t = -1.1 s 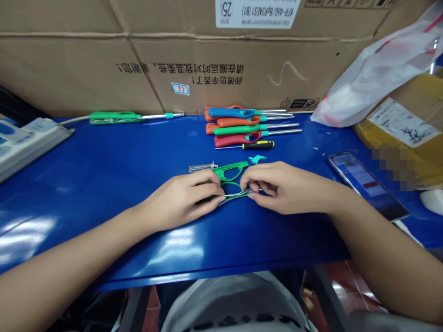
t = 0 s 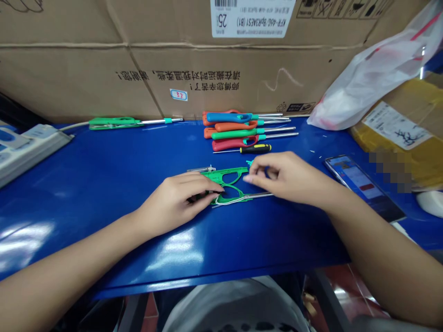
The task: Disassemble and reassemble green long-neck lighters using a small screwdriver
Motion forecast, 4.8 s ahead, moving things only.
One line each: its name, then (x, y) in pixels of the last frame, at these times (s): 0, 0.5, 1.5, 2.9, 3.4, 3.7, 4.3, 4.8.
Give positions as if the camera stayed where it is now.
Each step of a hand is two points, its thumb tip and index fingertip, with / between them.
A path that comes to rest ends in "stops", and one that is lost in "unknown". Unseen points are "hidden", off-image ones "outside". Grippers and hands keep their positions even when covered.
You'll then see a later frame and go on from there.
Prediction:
teal plastic trigger: (250, 163) (257, 164) (231, 192) (234, 195) (238, 197) (239, 198) (242, 201) (243, 201)
left hand: (218, 196)/(226, 193) (216, 196)/(226, 195) (218, 194)/(223, 193) (222, 206)/(232, 189) (221, 210)/(238, 193) (222, 209)/(240, 192) (224, 211)/(241, 193) (225, 213)/(239, 192)
right hand: (247, 180)/(254, 182) (254, 168)/(256, 163) (230, 198)/(235, 194) (229, 197)/(238, 198) (231, 196)/(244, 200) (232, 198)/(249, 201) (238, 199)/(253, 204) (237, 196)/(259, 201)

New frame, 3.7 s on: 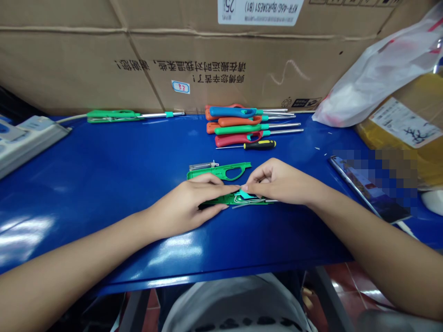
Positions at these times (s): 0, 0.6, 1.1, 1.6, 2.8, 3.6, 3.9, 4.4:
teal plastic trigger: (246, 195) (249, 198) (250, 198) (250, 199) (249, 200) (251, 202) stops
right hand: (237, 194)/(253, 198) (242, 196)/(257, 201) (241, 193)/(264, 199) (245, 196)/(265, 202) (240, 199)/(252, 203) (238, 200)/(249, 202) (238, 199)/(256, 200) (238, 197)/(256, 200)

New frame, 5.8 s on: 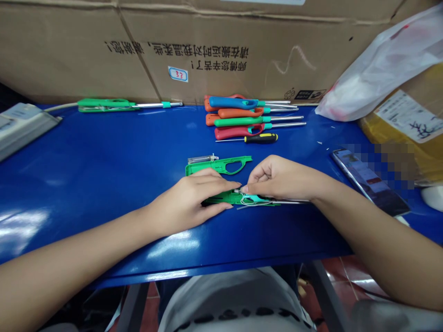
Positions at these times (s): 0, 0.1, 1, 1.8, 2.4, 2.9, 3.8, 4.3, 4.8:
teal plastic trigger: (254, 198) (254, 198) (250, 195) (245, 191) (242, 192) (240, 194) (238, 189) stops
left hand: (232, 207)/(245, 188) (232, 207)/(244, 189) (231, 208)/(239, 193) (228, 205)/(238, 192) (225, 204)/(243, 192) (225, 204)/(242, 193) (221, 202)/(236, 188) stops
right hand: (240, 198)/(256, 198) (239, 198)/(258, 198) (235, 194)/(249, 193) (250, 197)/(257, 199) (247, 198)/(258, 190) (246, 197)/(261, 194) (249, 187)/(259, 189) (251, 197)/(252, 190) (260, 189)/(267, 191)

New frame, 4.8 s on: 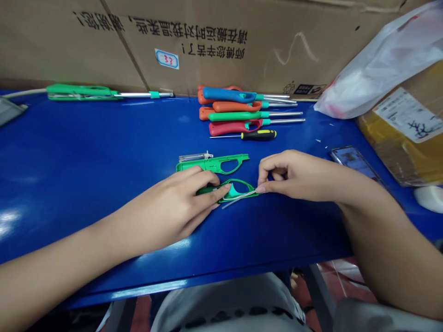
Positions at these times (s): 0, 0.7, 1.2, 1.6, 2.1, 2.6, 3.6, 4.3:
open green lighter body with metal neck: (228, 193) (227, 193) (226, 194) (226, 195) (226, 195) (226, 196) (217, 192) (218, 191)
clear lighter fuel tank: (194, 157) (194, 157) (194, 157) (194, 157) (194, 157) (194, 157) (191, 158) (207, 168)
left hand: (216, 206)/(231, 190) (215, 204)/(232, 190) (216, 207)/(232, 193) (216, 206)/(233, 192) (217, 206)/(233, 193) (217, 207)/(234, 193) (196, 163)/(198, 157) (203, 169)/(209, 179)
right hand: (257, 190)/(265, 193) (254, 194)/(254, 195) (243, 200)/(242, 204) (263, 209)/(265, 212) (248, 196)/(248, 199) (248, 199)/(241, 200) (241, 201)/(234, 202) (241, 196)/(235, 200)

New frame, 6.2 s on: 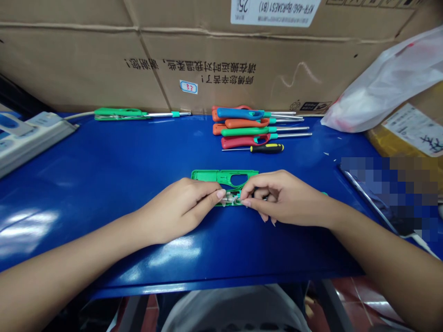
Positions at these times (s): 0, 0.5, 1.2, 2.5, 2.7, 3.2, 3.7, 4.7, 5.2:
left hand: (226, 193)/(211, 211) (227, 193)/(210, 212) (227, 195)/(216, 210) (227, 196)/(219, 209) (228, 196)/(222, 206) (230, 197)/(230, 201) (228, 195)/(227, 203) (229, 197)/(230, 203) (223, 193)/(222, 192)
right hand: (243, 203)/(243, 205) (244, 203)/(244, 205) (241, 200)/(243, 204) (240, 199)/(243, 205) (240, 200)/(243, 204) (239, 194)/(246, 204) (240, 199)/(241, 202) (237, 194)/(245, 204) (247, 179)/(249, 186)

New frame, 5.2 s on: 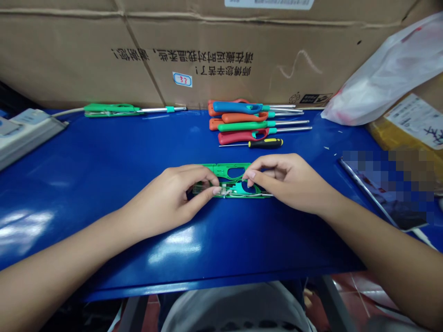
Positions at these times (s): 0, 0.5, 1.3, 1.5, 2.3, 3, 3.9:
right hand: (244, 175)/(247, 183) (249, 182)/(248, 186) (243, 192)/(249, 193) (243, 193)/(247, 191) (247, 211)/(225, 192) (243, 225)/(225, 190) (243, 216)/(226, 189)

